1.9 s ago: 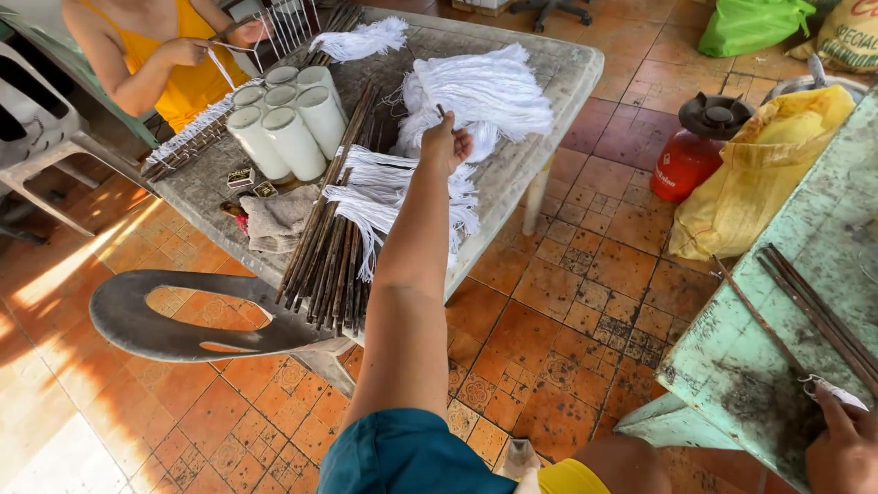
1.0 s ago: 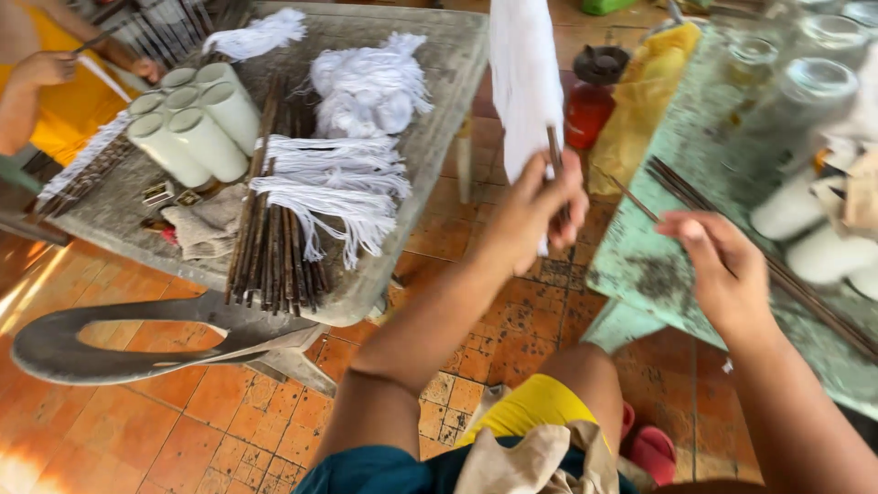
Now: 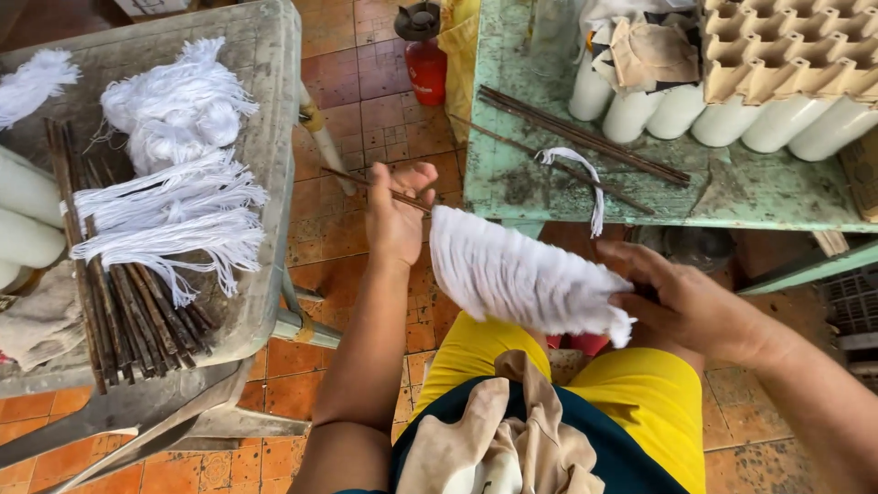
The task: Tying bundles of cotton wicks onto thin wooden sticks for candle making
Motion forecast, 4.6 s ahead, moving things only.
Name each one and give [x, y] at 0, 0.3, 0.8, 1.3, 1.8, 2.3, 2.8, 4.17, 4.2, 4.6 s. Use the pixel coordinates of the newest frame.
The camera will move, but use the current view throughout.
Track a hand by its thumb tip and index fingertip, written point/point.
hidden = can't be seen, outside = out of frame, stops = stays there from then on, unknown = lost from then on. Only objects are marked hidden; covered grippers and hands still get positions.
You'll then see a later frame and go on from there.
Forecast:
wooden stick full of white wicks: [524, 279] [524, 304] [536, 338] [544, 329] [556, 332] [561, 335] [575, 335] [506, 396] stops
wooden stick with a small wick bundle: [551, 162] [551, 162] [551, 162] [551, 162] [551, 162] [551, 162] [551, 162] [543, 247] [548, 239] [508, 235]
left hand: [375, 166]/[427, 174] [456, 194]/[504, 230] [490, 217]/[530, 248] [511, 259]/[524, 266] [507, 261]/[513, 266] [525, 273]/[524, 265] [522, 211]/[523, 214] [505, 227]/[495, 221] [507, 222]/[497, 210] [550, 258]/[553, 211]
right hand: [614, 300]/[595, 244] [574, 333]/[557, 287] [493, 291]/[522, 240] [529, 279]/[523, 258] [536, 270]/[533, 268] [536, 268]/[536, 273] [559, 262]/[572, 222] [592, 262]/[586, 241] [593, 263]/[588, 243] [573, 270]/[562, 249]

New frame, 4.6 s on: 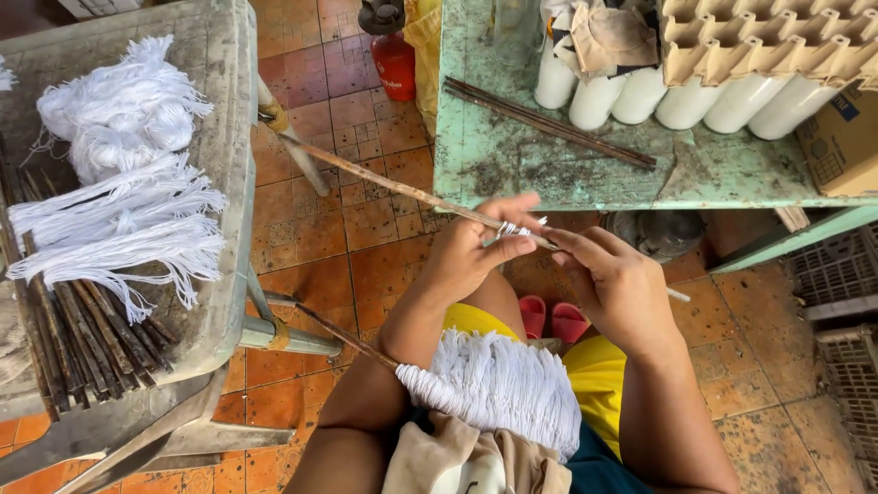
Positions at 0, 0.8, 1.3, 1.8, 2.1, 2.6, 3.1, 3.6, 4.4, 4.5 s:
wooden stick with a small wick bundle: [487, 221] [530, 194] [531, 195] [529, 200] [530, 200] [530, 202] stops
left hand: [532, 243]/[532, 194] [503, 218]/[520, 224] [510, 225]/[519, 225] [514, 222]/[518, 232] [519, 226]/[521, 235] [520, 228]/[522, 238] [530, 244]/[522, 246] [525, 233]/[525, 244] [531, 244]/[529, 246] [526, 240]/[528, 244]
right hand: [555, 254]/[543, 233] [587, 249]/[558, 204] [587, 251]/[558, 207] [585, 253]/[555, 210] [587, 253]/[558, 210] [588, 256]/[557, 212] stops

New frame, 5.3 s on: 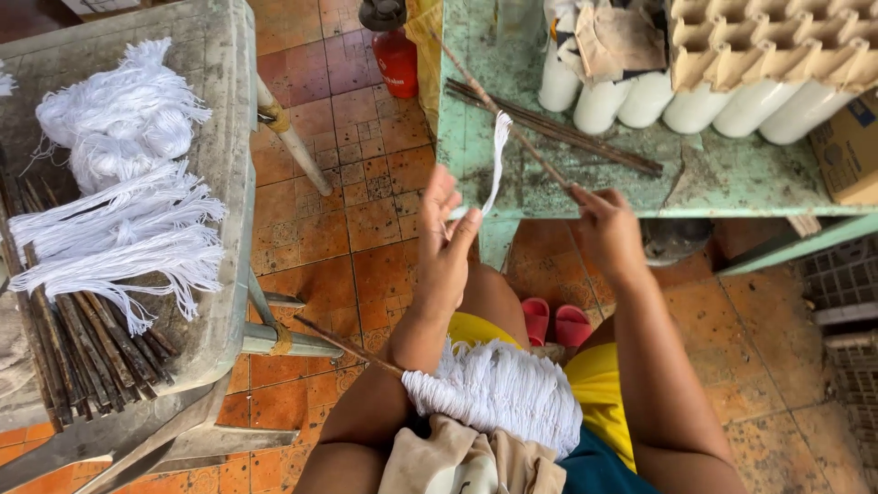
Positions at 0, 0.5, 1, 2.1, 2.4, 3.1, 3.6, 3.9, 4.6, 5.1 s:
wooden stick full of white wicks: [497, 392] [497, 392] [502, 366] [496, 318] [496, 360] [534, 375] [537, 384] stops
left hand: [478, 205]/[436, 166] [462, 202]/[465, 186] [355, 275]/[429, 262] [446, 236]/[468, 250] [474, 282]/[469, 322] [483, 343]/[485, 329] [485, 347]/[485, 322] [478, 328]/[480, 325] [485, 310]/[491, 317] [501, 334]/[499, 334]
right hand: [581, 212]/[573, 187] [493, 275]/[494, 267] [459, 335]/[464, 334] [532, 388]/[514, 332] [514, 404]/[519, 378] [491, 352]/[492, 340] [495, 340]/[491, 330] [510, 328]/[509, 330] [507, 337]/[510, 338] [505, 338]/[507, 339]

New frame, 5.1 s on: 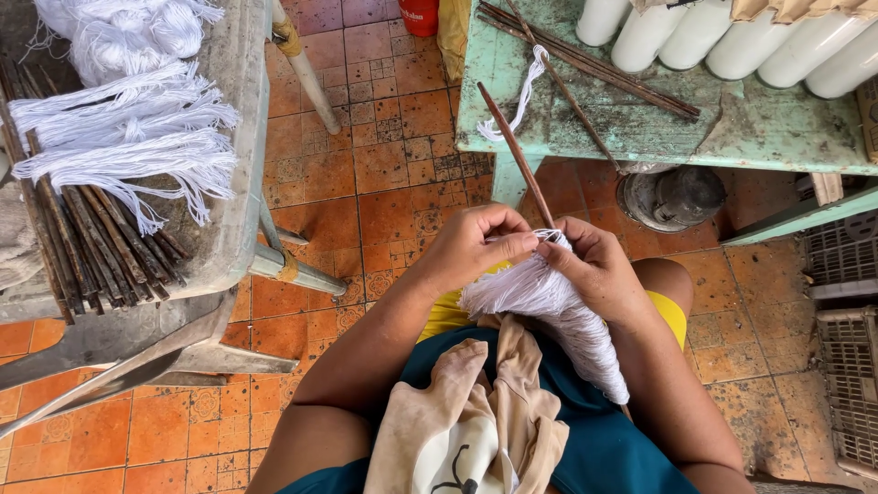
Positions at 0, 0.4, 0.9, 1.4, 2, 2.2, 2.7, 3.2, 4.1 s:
left hand: [535, 236]/[532, 238] [502, 183]/[503, 192] [517, 215]/[516, 227] [529, 239]/[528, 239] [534, 242]/[529, 241] [536, 252]/[531, 247] [527, 237]/[522, 245] [531, 226]/[516, 253] [516, 153]/[532, 172]
right hand: [534, 246]/[535, 249] [535, 253]/[535, 256] [543, 266]/[530, 240] [535, 252]/[531, 250] [533, 253]/[534, 252] [533, 254]/[535, 253] [537, 250]/[536, 255] [540, 239]/[536, 259] [532, 236]/[533, 246]

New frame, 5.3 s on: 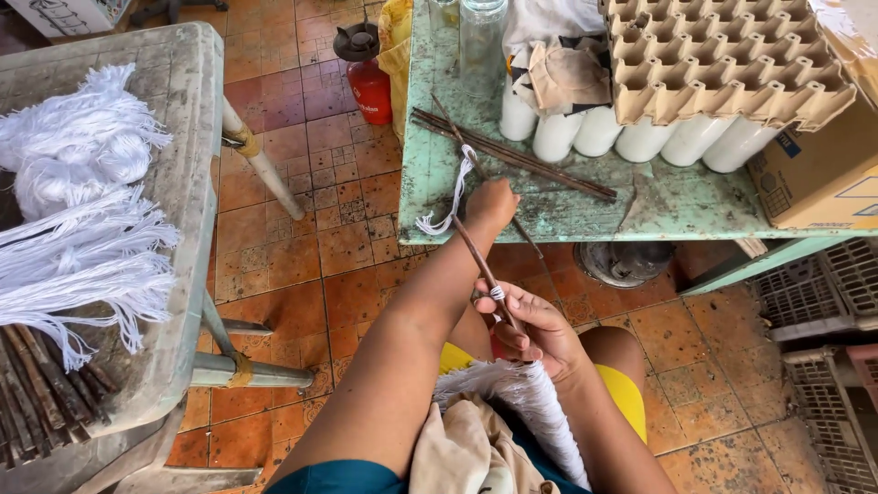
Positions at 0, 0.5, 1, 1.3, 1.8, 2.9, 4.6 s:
wooden stick full of white wicks: [528, 398] [536, 400] [513, 428] [511, 430] [494, 434] [470, 408] [515, 195]
wooden stick with a small wick bundle: [486, 178] [397, 162] [269, 280] [278, 288] [326, 304] outside hidden
left hand: [521, 193]/[504, 183] [341, 252]/[347, 221] [164, 231]/[147, 277] [180, 234]/[157, 280] [256, 254]/[254, 267] outside [454, 200]/[427, 227]
right hand: [509, 304]/[479, 285] [526, 295]/[494, 277] [494, 330]/[446, 320] [486, 328]/[439, 327] [497, 292]/[415, 320] [449, 299]/[411, 300] unknown

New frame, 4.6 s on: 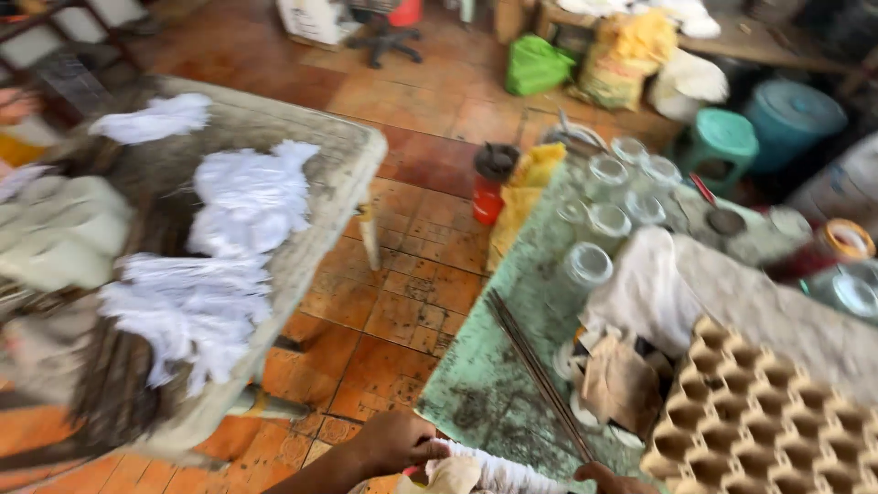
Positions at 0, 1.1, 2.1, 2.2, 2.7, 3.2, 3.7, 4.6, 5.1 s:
wooden stick full of white wicks: [501, 473] outside outside outside outside outside outside outside outside
left hand: [449, 444]/[418, 447] outside outside outside outside unknown

